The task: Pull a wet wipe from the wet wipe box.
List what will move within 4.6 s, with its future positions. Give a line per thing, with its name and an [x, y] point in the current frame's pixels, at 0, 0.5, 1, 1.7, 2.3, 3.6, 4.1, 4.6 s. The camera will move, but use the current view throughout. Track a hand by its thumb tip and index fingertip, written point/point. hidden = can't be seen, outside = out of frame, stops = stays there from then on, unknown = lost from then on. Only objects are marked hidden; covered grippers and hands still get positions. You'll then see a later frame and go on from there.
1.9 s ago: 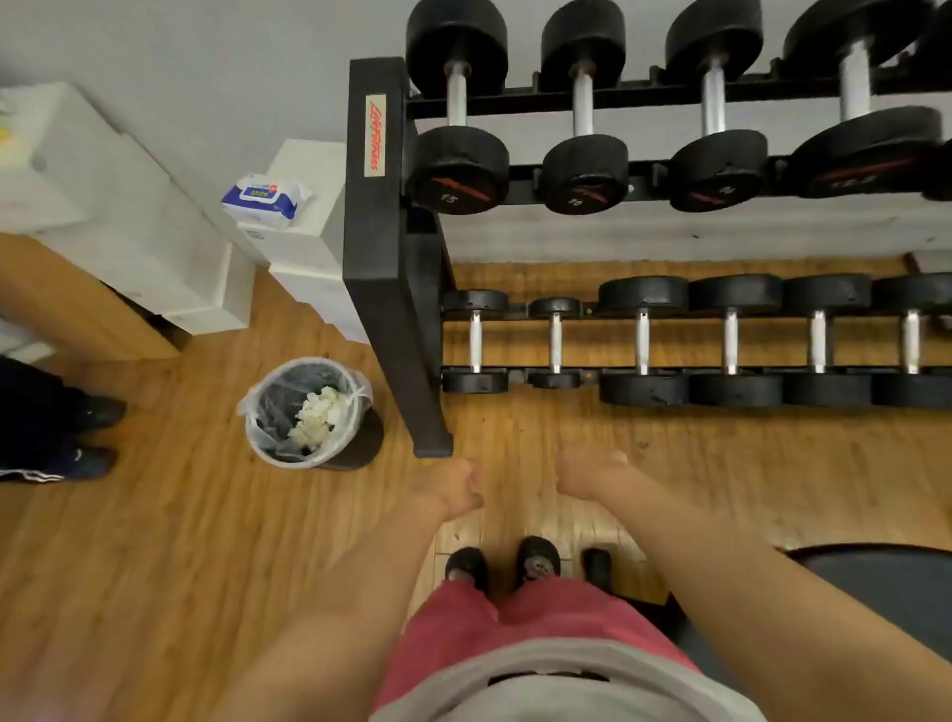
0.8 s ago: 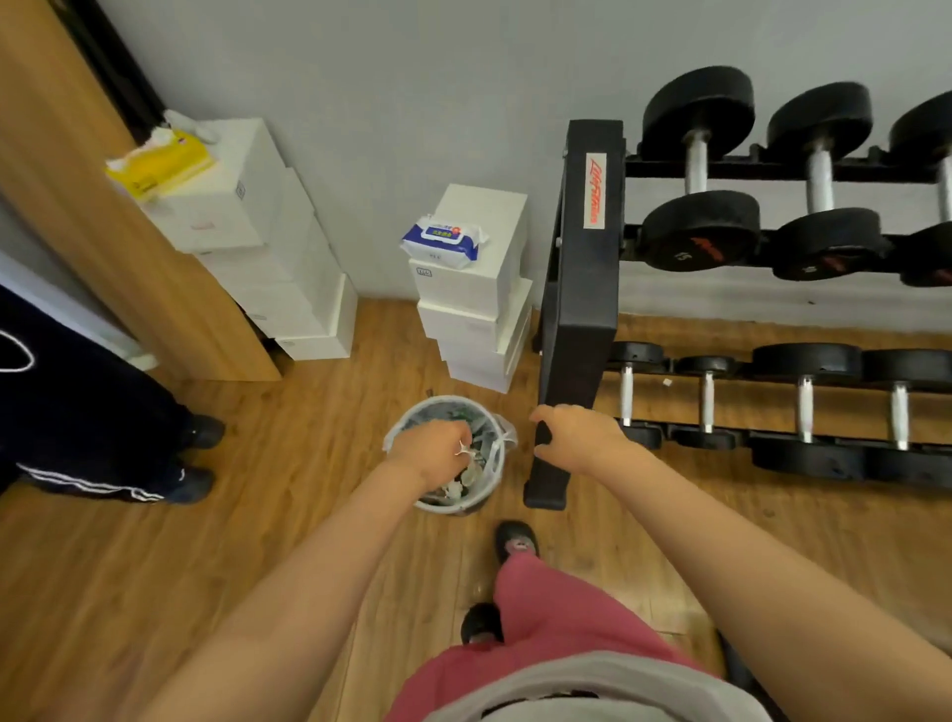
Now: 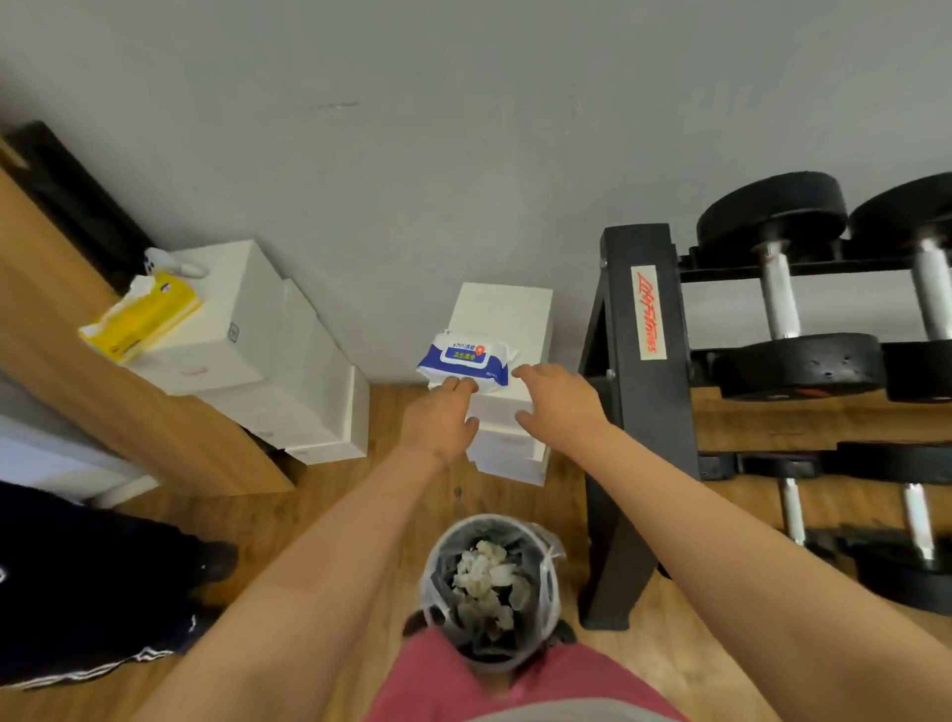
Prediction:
blue and white wet wipe pack: [466, 360] [469, 361] [472, 376] stops
left hand: [475, 413]/[471, 383] [445, 367]/[448, 338] [458, 359]/[465, 334] [460, 361]/[464, 336] [459, 346]/[458, 314] [475, 346]/[476, 345] stops
right hand: [515, 408]/[515, 365] [464, 369]/[478, 338] [460, 360]/[473, 337] [466, 346]/[473, 341] [485, 324]/[493, 312] [476, 362]/[487, 343] stops

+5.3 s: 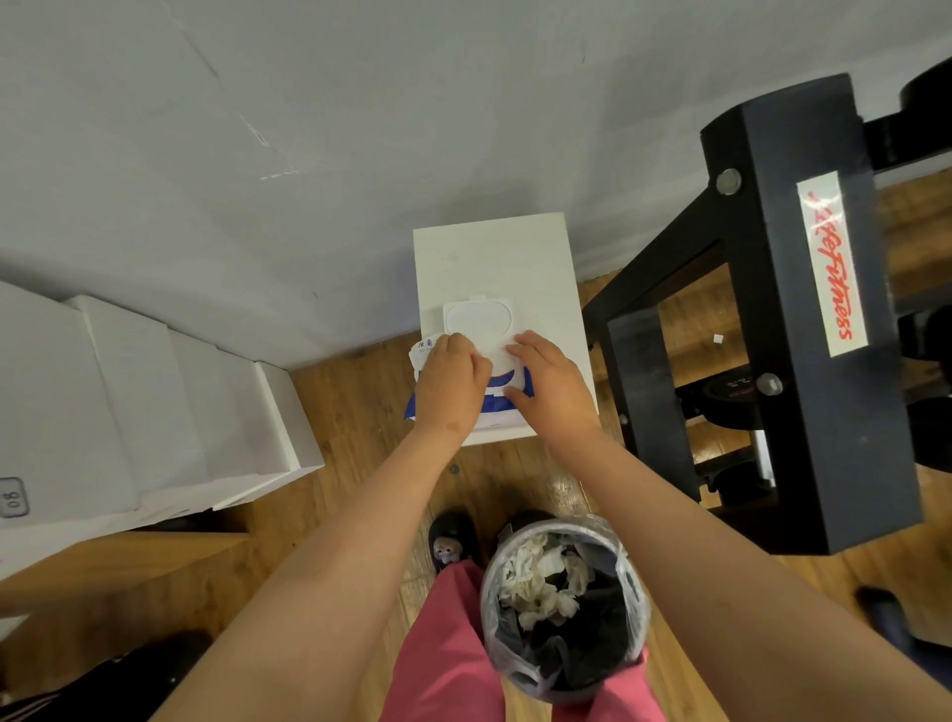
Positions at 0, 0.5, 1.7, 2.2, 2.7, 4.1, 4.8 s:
blue and white wet wipe pack: [485, 384] [470, 388] [469, 390] [472, 386] [471, 390] [496, 378] [510, 373]
white wet wipe: hidden [461, 359] [464, 366] [469, 360] [468, 366] [502, 354] [527, 346]
left hand: [476, 346]/[471, 356] [443, 364]/[439, 372] [443, 372]/[441, 379] [437, 368]/[437, 376] [440, 372]/[438, 380] [487, 351]/[465, 350] [487, 351]/[490, 347]
right hand: [503, 386]/[509, 342] [478, 372]/[478, 355] [472, 374]/[485, 358] [495, 341]/[490, 343] [475, 362]/[485, 359] [508, 362]/[524, 342] [559, 312]/[551, 320]

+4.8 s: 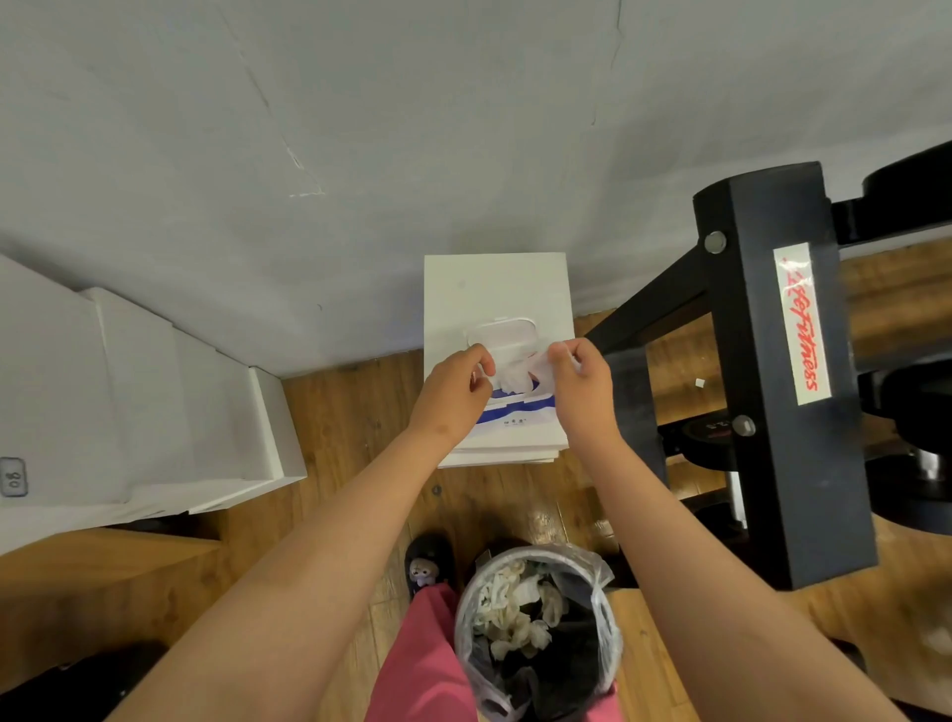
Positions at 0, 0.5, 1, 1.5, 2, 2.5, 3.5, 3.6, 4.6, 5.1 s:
white wet wipe: [525, 372] [538, 357] [538, 369] [535, 354] [534, 349] [528, 339] [524, 362] [525, 364] [524, 369] [535, 386]
left hand: [487, 373]/[490, 370] [489, 376]/[493, 373] [521, 356]/[508, 363] [532, 370]/[505, 354] [501, 340]/[496, 341] [473, 340]/[481, 337] [501, 354]/[503, 334] [500, 361]/[503, 340] [489, 382]/[484, 385] [497, 379]/[477, 357]
right hand: [557, 344]/[549, 350] [592, 326]/[582, 334] [566, 330]/[556, 335] [568, 321]/[555, 323] [586, 314]/[575, 320] [606, 308]/[601, 314] [506, 384]/[490, 382] [509, 384]/[493, 382] [516, 377]/[527, 386] [518, 386]/[533, 385]

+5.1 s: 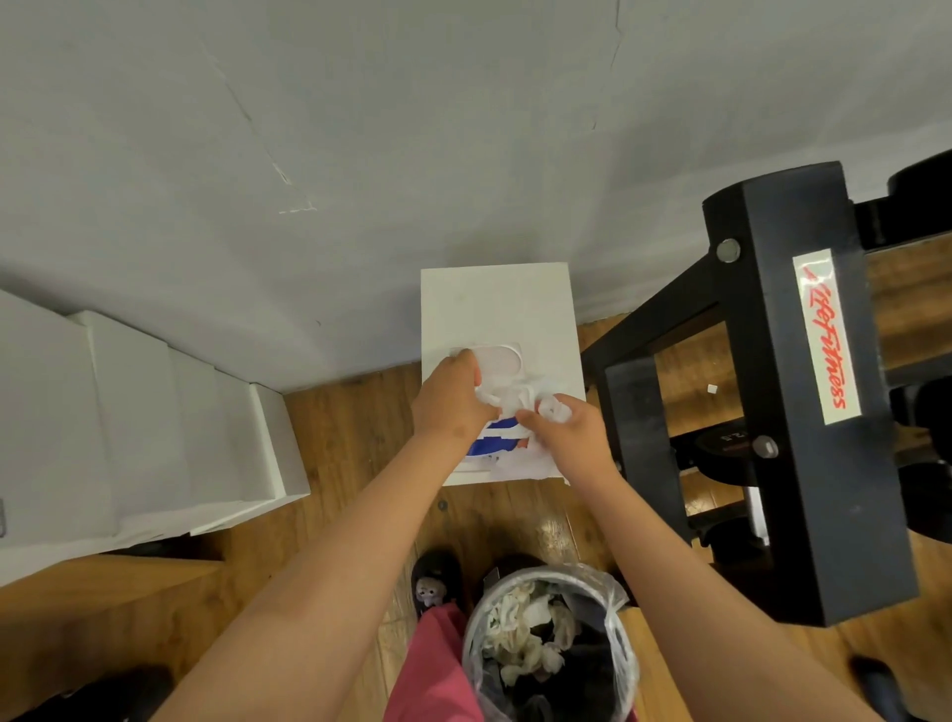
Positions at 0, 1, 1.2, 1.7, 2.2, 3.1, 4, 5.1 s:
blue and white wet wipe pack: [494, 426] [499, 423] [499, 423] [496, 420] [495, 418] [492, 418] [493, 401] [501, 378]
white wet wipe: [538, 405] [552, 411] [552, 411] [549, 408] [550, 407] [550, 407] [558, 393] [595, 404]
left hand: [498, 399]/[476, 376] [496, 410]/[499, 399] [493, 408]/[497, 402] [484, 393]/[469, 383] [482, 398]/[477, 396] [507, 405]/[498, 395] [475, 398]/[479, 355] [518, 427]/[516, 384]
right hand: [520, 405]/[537, 403] [523, 405]/[530, 406] [524, 405]/[531, 404] [518, 403]/[528, 405] [520, 402]/[530, 403] [520, 401]/[528, 404] [542, 385]/[532, 384] [582, 378]/[588, 382]

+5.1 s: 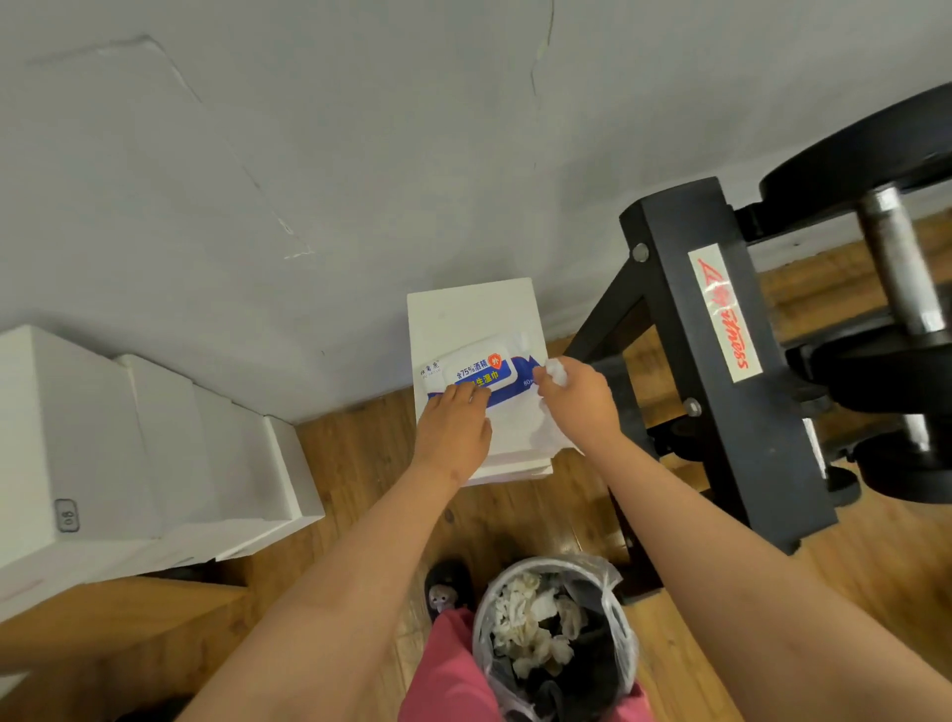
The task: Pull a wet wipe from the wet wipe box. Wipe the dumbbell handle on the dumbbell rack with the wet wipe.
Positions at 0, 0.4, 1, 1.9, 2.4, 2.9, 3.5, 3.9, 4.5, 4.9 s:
white wet wipe: [553, 387] [605, 433] [835, 698] outside outside outside outside outside outside outside
left hand: [491, 411]/[487, 377] [529, 461]/[515, 442] [712, 714]/[705, 698] outside outside outside outside outside outside outside
right hand: [538, 366]/[547, 370] [592, 413]/[590, 417] [834, 672]/[809, 674] outside outside outside outside outside outside outside

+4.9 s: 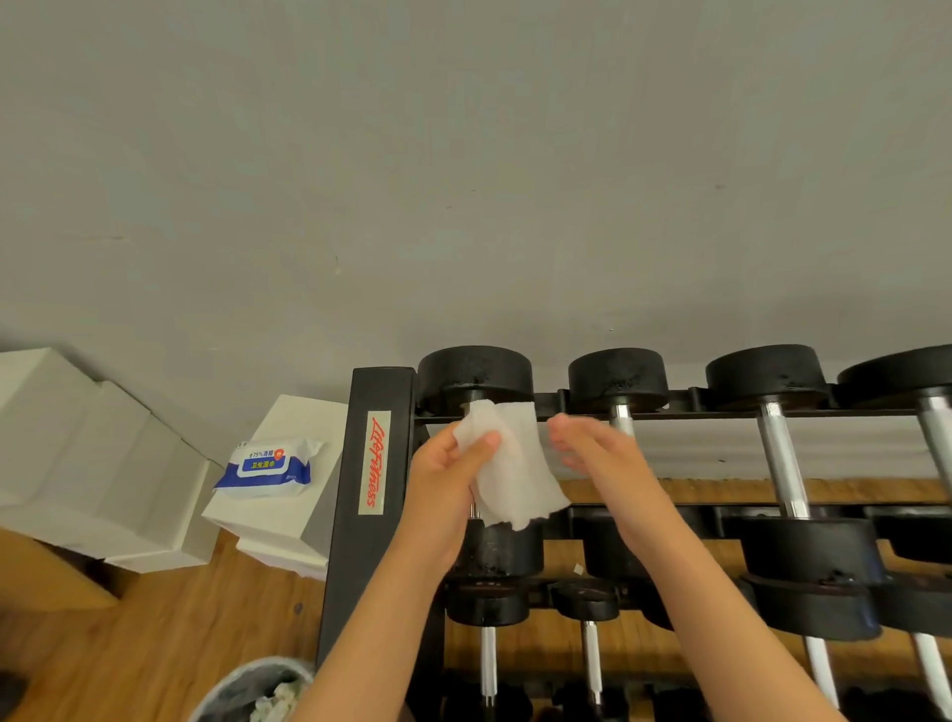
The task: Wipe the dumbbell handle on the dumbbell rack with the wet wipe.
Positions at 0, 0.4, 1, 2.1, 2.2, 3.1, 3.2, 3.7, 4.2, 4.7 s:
white wet wipe: [510, 462] [495, 470] [476, 465] [486, 353] [471, 353] [496, 350] [520, 358] [497, 526] [472, 544] [508, 528]
left hand: [495, 437]/[494, 415] [464, 434]/[469, 420] [422, 448]/[447, 453] [431, 465]/[440, 468] [431, 465]/[441, 471] [430, 476]/[441, 474] [430, 477]/[441, 475] [413, 521]/[436, 509] stops
right hand: [548, 420]/[539, 424] [525, 442]/[512, 422] [522, 439]/[505, 451] [497, 410]/[473, 354] [489, 414]/[455, 358] [519, 413]/[486, 356] [522, 418]/[515, 363] [512, 576]/[484, 517] [525, 609]/[459, 557] [542, 610]/[493, 540]

